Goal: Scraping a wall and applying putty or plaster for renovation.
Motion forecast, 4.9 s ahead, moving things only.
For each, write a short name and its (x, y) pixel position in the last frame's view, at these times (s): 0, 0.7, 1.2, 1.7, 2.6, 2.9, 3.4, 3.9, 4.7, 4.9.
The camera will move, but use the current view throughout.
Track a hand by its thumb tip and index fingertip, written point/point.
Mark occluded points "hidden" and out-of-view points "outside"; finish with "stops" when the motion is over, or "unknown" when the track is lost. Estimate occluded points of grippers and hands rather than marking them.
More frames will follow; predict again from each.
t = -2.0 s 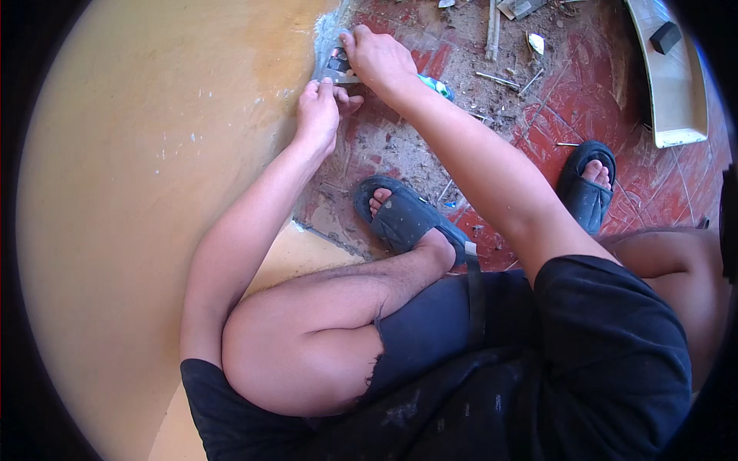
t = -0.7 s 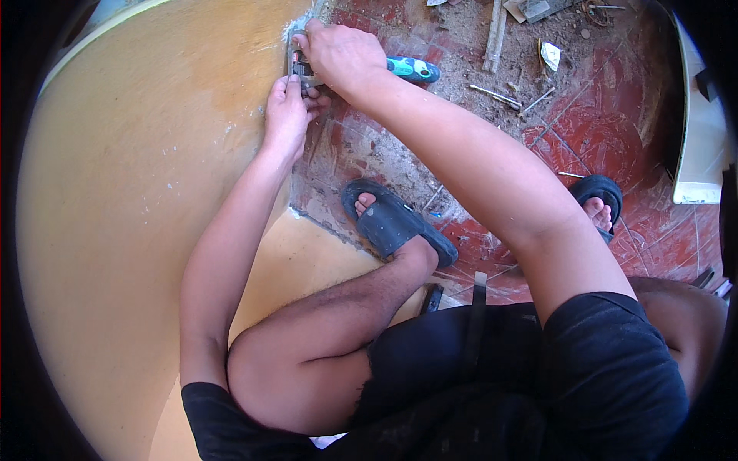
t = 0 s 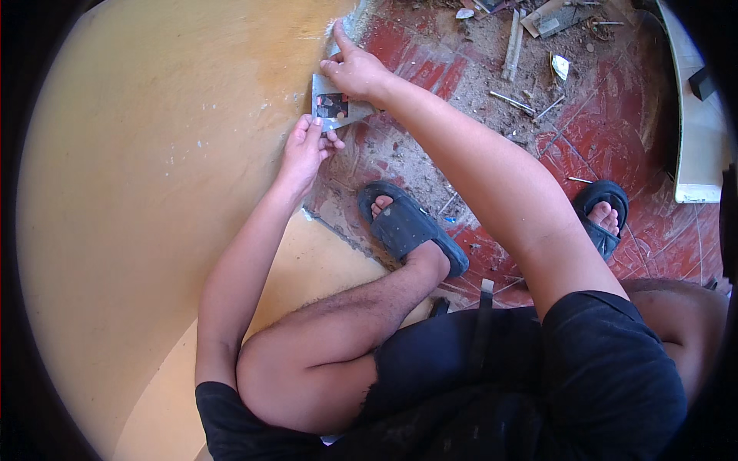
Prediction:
metal scraper with green-blue handle: (355, 111) (353, 112) (370, 75) (366, 74) (364, 77) (361, 78) (366, 73) (362, 79) (365, 70) (361, 72)
left hand: (318, 120)/(325, 123) (321, 113)/(329, 120) (337, 80)/(348, 78) (334, 79)/(349, 82) (329, 80)/(344, 85) (325, 81)/(341, 88) (334, 77)/(348, 79) (326, 81)/(342, 83) (357, 97)/(364, 100) (361, 97)/(366, 101)
right hand: (324, 66)/(342, 28) (329, 71)/(344, 36) (351, 44)/(362, 35) (349, 42)/(361, 30) (347, 47)/(358, 38) (342, 49)/(352, 40) (351, 43)/(362, 33) (344, 48)/(354, 36) (353, 39)/(363, 32) (351, 40)/(363, 35)

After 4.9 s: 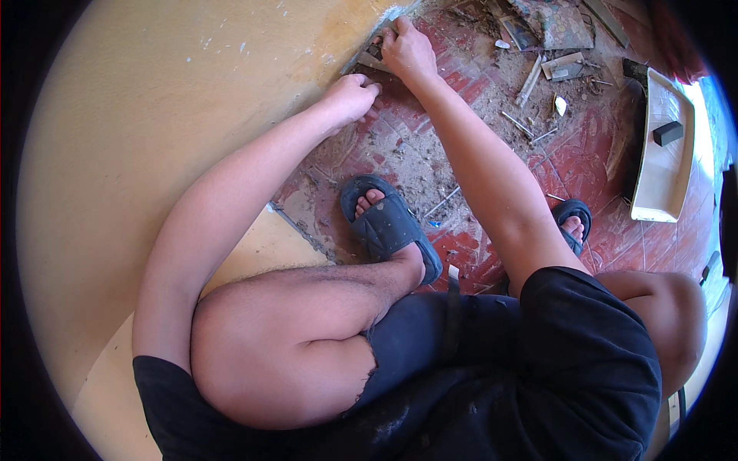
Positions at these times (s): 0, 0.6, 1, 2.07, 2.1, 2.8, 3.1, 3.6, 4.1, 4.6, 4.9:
metal scraper with green-blue handle: (383, 63) (374, 62) (364, 61) (377, 69) (377, 70) (374, 67) (359, 76) (443, 43) (450, 54) (419, 68) (394, 102)
left hand: (379, 85)/(377, 93) (371, 66)/(383, 73) (371, 69)/(386, 77) (372, 71)/(377, 79) (373, 71)/(377, 79) (366, 68)/(371, 75) (355, 82)/(365, 88) (409, 24)/(415, 33) (392, 65)/(407, 79) (343, 143)/(339, 135) (346, 116)/(364, 111)
right hand: (390, 31)/(397, 31) (385, 31)/(394, 33) (378, 36)/(385, 37) (386, 34)/(394, 34) (387, 35)/(395, 34) (386, 34)/(393, 34) (365, 42)/(375, 41) (436, 6)/outside (417, 47)/(428, 33) (393, 59)/(393, 64) (363, 85)/(368, 93)

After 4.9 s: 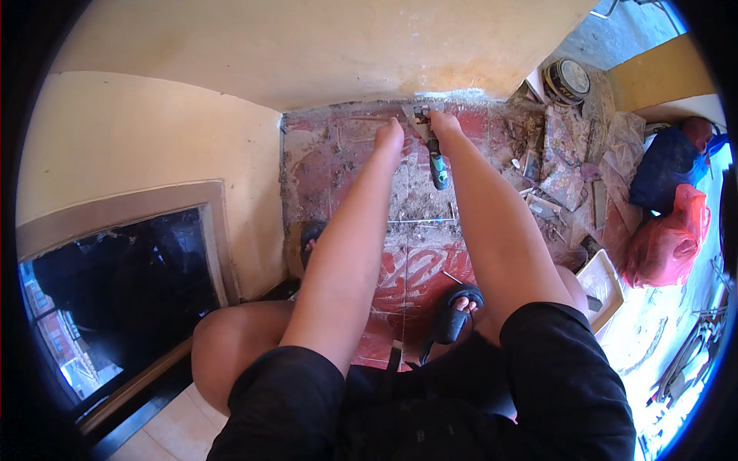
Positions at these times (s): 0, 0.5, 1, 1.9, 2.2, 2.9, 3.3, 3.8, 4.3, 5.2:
metal scraper with green-blue handle: (430, 138) (433, 120) (441, 129) (441, 129) (442, 132) (446, 129) (442, 136) (449, 132) stops
left hand: (398, 118)/(409, 126) (420, 105)/(433, 113) (424, 99)/(435, 104) (422, 100)/(430, 107) (423, 100)/(432, 108) (430, 98)/(438, 107) (431, 103)/(438, 111) (434, 97)/(442, 106) (442, 100)/(448, 108) (443, 100)/(448, 110)
right hand: (425, 112)/(421, 118) (431, 102)/(440, 103) (447, 96)/(452, 106) (446, 97)/(451, 106) (447, 96)/(454, 105) (453, 95)/(460, 104) (455, 100)/(460, 110) (458, 94)/(462, 105) (465, 97)/(468, 107) (466, 98)/(467, 110)

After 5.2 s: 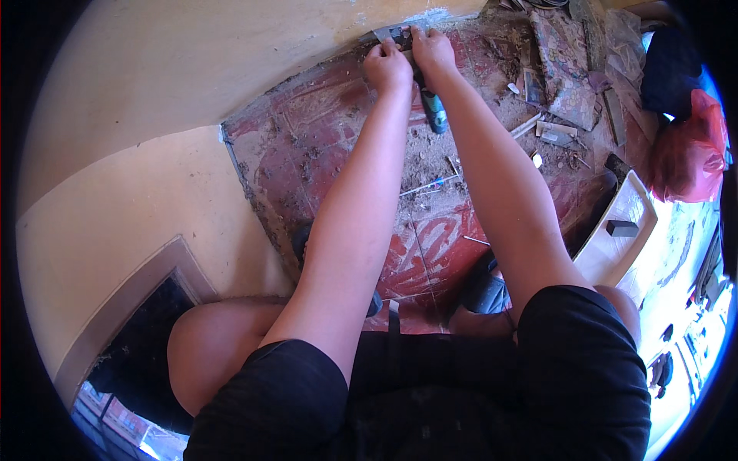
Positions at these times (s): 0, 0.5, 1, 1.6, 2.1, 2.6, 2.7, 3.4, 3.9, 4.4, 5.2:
left hand: (388, 40)/(399, 49) (385, 35)/(400, 46) (381, 36)/(395, 47) (387, 35)/(395, 44) (381, 35)/(391, 45) (386, 37)/(391, 44) (386, 38)/(391, 47) (383, 33)/(390, 40) (387, 27)/(395, 34) (388, 43)/(396, 52) (389, 29)/(397, 38)

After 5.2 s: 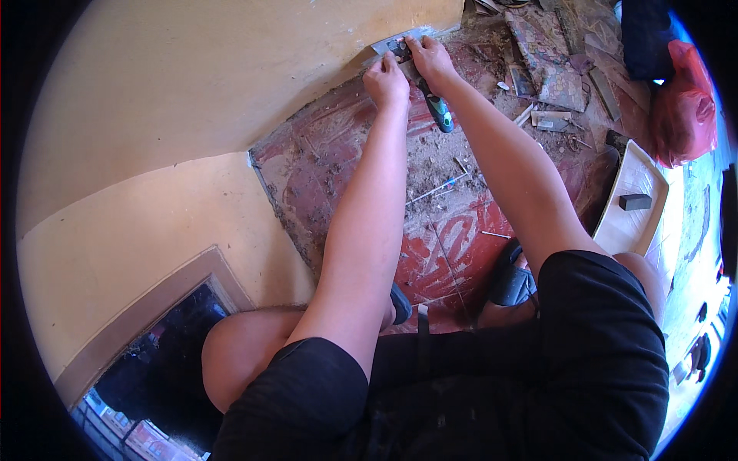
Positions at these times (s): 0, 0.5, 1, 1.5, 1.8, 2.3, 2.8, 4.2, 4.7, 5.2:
metal scraper with green-blue handle: (416, 78) (416, 83) (418, 81) (412, 81) (418, 78) (417, 91) (421, 77) (428, 76) (430, 71) (433, 85)
left hand: (387, 53)/(396, 60) (390, 55)/(398, 62) (388, 53)/(395, 59) (383, 53)/(393, 60) (388, 47)/(395, 57) (389, 61)/(395, 68) (399, 46)/(407, 57) (404, 45)/(409, 56) (403, 41)/(407, 51) (410, 57)/(415, 68)
right hand: (410, 38)/(418, 52) (410, 43)/(414, 55) (409, 38)/(415, 50) (404, 43)/(410, 52) (409, 37)/(411, 51) (410, 49)/(412, 61) (414, 37)/(413, 51) (423, 37)/(420, 49) (423, 32)/(419, 45) (425, 48)/(420, 59)

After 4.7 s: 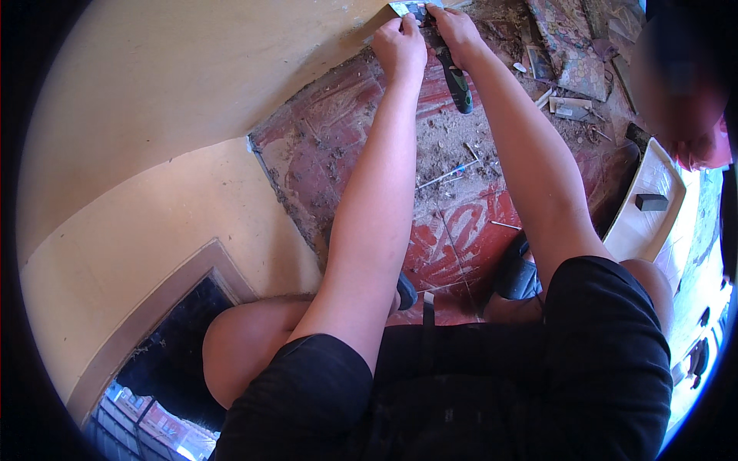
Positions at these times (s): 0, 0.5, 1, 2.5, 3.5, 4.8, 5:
left hand: (407, 14)/(412, 25) (415, 31)/(422, 44) (421, 17)/(425, 26) (405, 23)/(413, 32) (404, 24)/(410, 33) stops
right hand: (429, 5)/(426, 19) (432, 22)/(427, 33) (436, 9)/(430, 23) (426, 9)/(430, 24) (422, 9)/(428, 21) (418, 8)/(417, 23) (422, 8)/(421, 23)

